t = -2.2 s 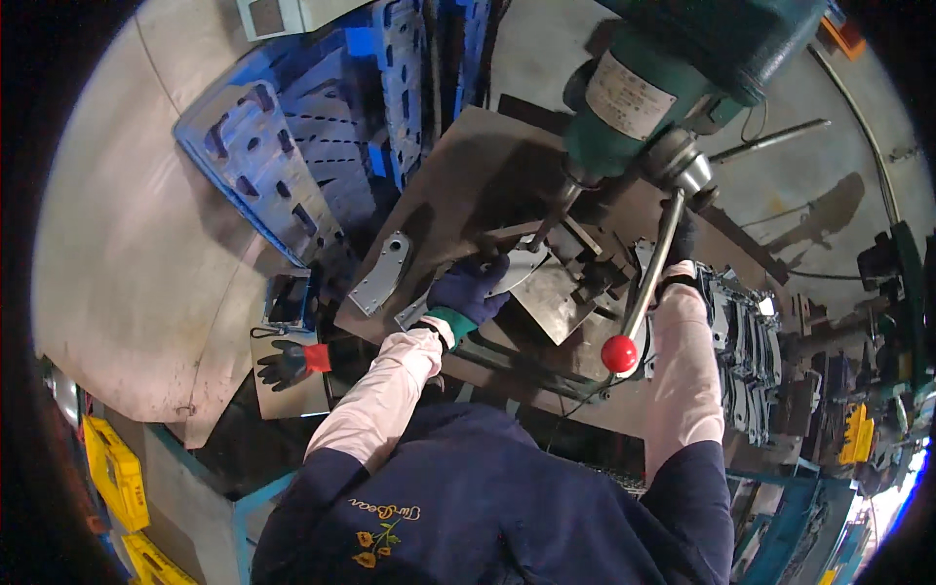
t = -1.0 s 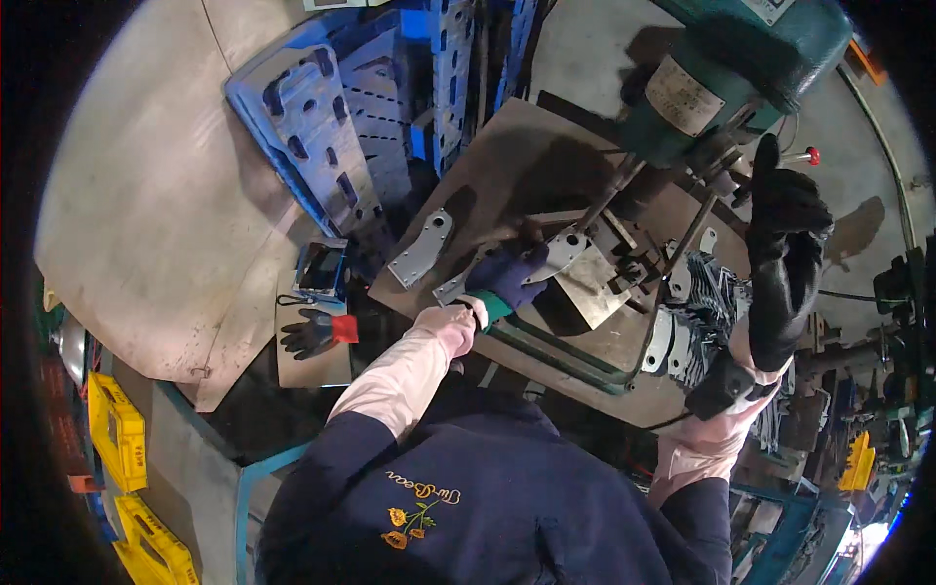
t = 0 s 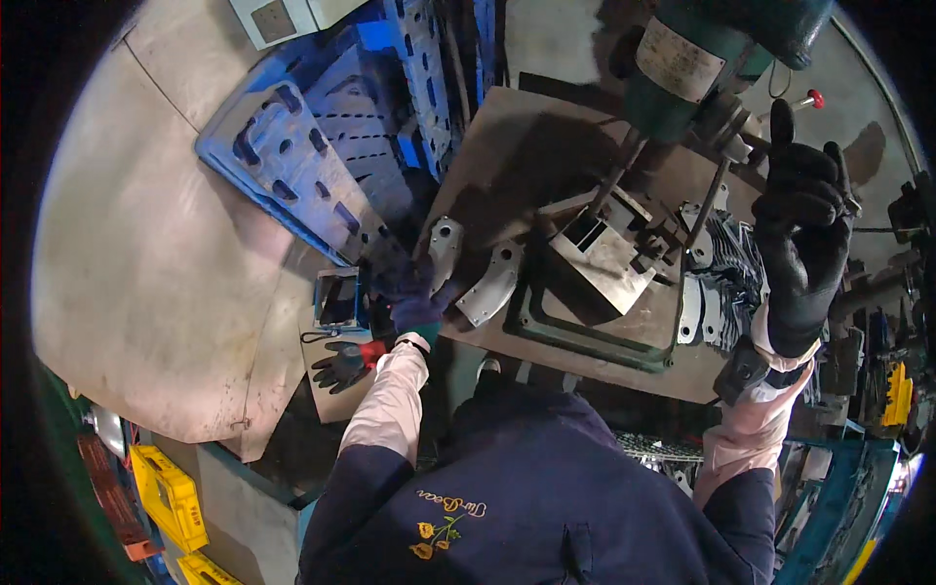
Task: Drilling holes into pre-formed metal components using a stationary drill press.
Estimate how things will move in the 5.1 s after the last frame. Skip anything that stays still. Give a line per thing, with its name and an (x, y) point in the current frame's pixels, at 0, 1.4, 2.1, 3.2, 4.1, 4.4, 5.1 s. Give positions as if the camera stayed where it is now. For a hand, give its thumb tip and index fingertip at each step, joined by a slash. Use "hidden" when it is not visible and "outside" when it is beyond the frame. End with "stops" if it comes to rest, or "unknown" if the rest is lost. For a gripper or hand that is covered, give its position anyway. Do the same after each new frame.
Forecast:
curved metal plate: hidden (704, 312) (709, 303) (611, 291) (573, 241) stops
left hand: (451, 291)/(424, 259) (437, 266)/(409, 235) (431, 282)/(418, 261) (568, 323)/(576, 295) (564, 271)/(559, 230) stops
right hand: (831, 165)/(790, 115) (699, 322)/(705, 337) (719, 328)/(721, 327) (659, 291)/(656, 260) (824, 157)/(773, 123) (733, 262)/(709, 228) (664, 220)/(657, 229)

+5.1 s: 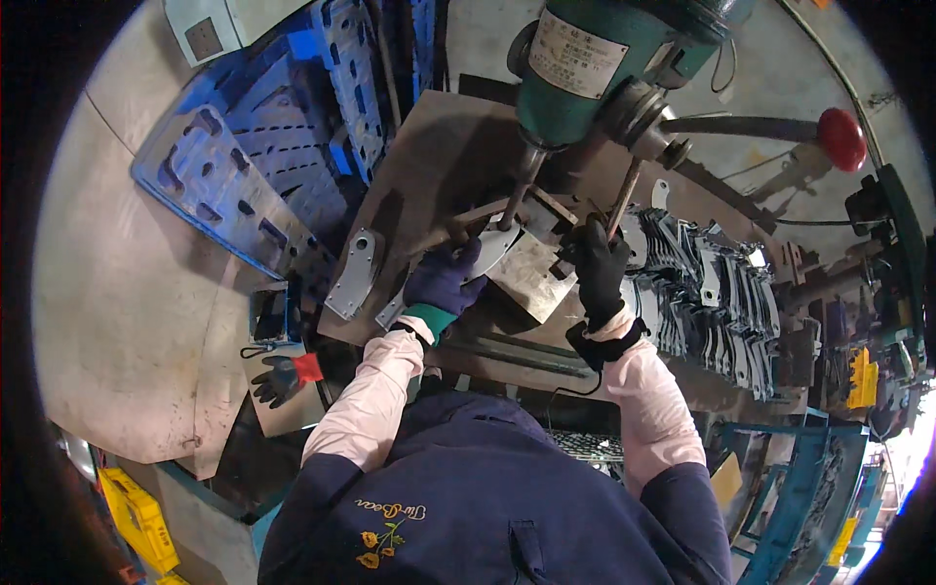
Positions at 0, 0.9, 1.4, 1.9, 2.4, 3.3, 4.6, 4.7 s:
curved metal plate: (490, 249) (489, 249) (488, 250) (485, 253) (474, 266) (358, 269) stops
left hand: (480, 282)/(476, 238) (479, 281)/(477, 239) (482, 279)/(478, 244) (480, 279)/(478, 242) (470, 299)/(462, 262) (371, 305)/(347, 273) (328, 327)/(322, 315) (329, 322)/(322, 309)
right hand: (582, 224)/(575, 233) (615, 187)/(616, 181) (639, 168)/(646, 156) (567, 242)/(563, 236) (745, 166)/(688, 123) (746, 154)/(715, 151) (606, 318)/(630, 326) (600, 318)/(621, 328)

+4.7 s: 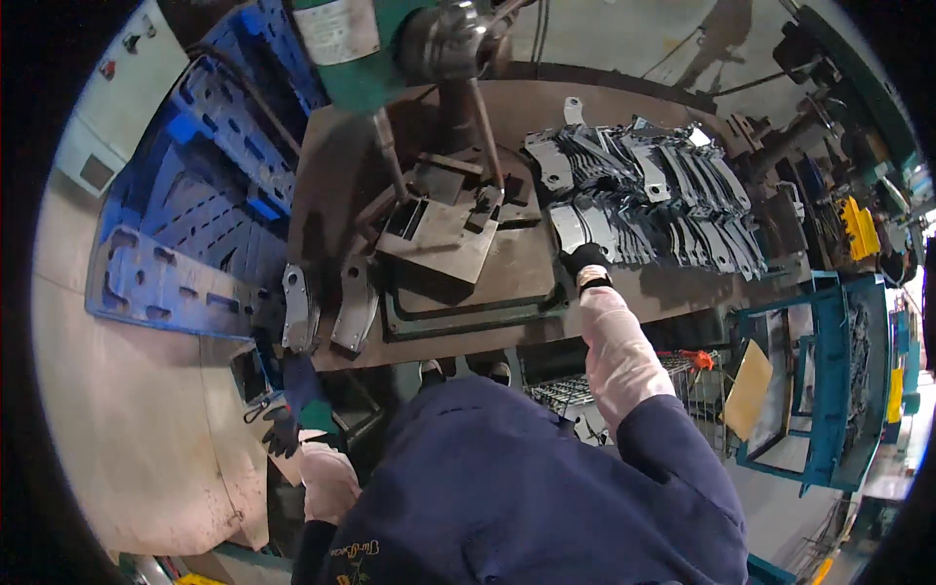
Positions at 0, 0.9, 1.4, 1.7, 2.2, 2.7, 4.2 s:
drill press feed handle with red knob: (456, 41) (456, 41) (456, 41) (456, 41) (463, 39) (468, 41) (504, 47)
curved metal plate: (594, 233) (531, 256) (436, 287) (402, 253) (404, 234) stops
left hand: (301, 360)/(292, 351) (415, 307)/(422, 272) (414, 338)/(425, 291) (411, 297)/(393, 262) (412, 264)/(388, 231) stops
right hand: (557, 253)/(583, 255) (581, 269)/(583, 262) (473, 272)/(459, 253) (544, 112)/(482, 143) (471, 72)/(446, 68) (472, 133)/(425, 136) (492, 125)/(487, 128)

